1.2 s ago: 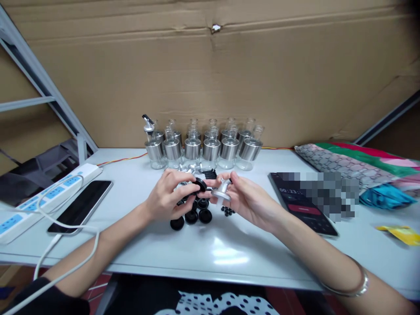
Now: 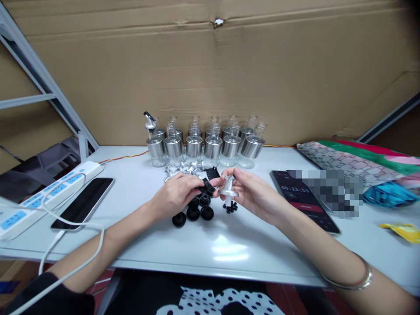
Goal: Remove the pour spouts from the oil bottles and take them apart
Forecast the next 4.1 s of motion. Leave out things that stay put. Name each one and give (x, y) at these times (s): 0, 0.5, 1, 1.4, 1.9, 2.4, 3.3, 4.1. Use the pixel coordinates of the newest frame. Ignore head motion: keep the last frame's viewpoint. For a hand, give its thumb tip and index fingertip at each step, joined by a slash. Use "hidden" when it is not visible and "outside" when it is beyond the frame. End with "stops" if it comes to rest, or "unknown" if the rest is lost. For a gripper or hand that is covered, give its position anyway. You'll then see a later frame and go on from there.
silver pour spout top: (229, 188) (220, 178) (218, 182) (216, 191) (216, 193) (215, 187) (207, 184) (204, 190)
black pour spout stopper: (208, 187) (208, 189) (207, 189) (209, 200) (208, 201) (207, 193) (207, 193) (205, 201)
left hand: (199, 189)/(204, 186) (199, 189)/(203, 188) (201, 195)/(204, 184) (205, 208)/(217, 191) (203, 203)/(217, 191) (201, 196)/(215, 183) (205, 200)/(206, 185) (202, 208)/(194, 205)
right hand: (232, 168)/(224, 178) (234, 167)/(226, 170) (228, 173)/(220, 178) (222, 181)/(217, 184) (222, 180)/(217, 186) (221, 178)/(217, 182) (211, 200)/(209, 189) (212, 207)/(205, 195)

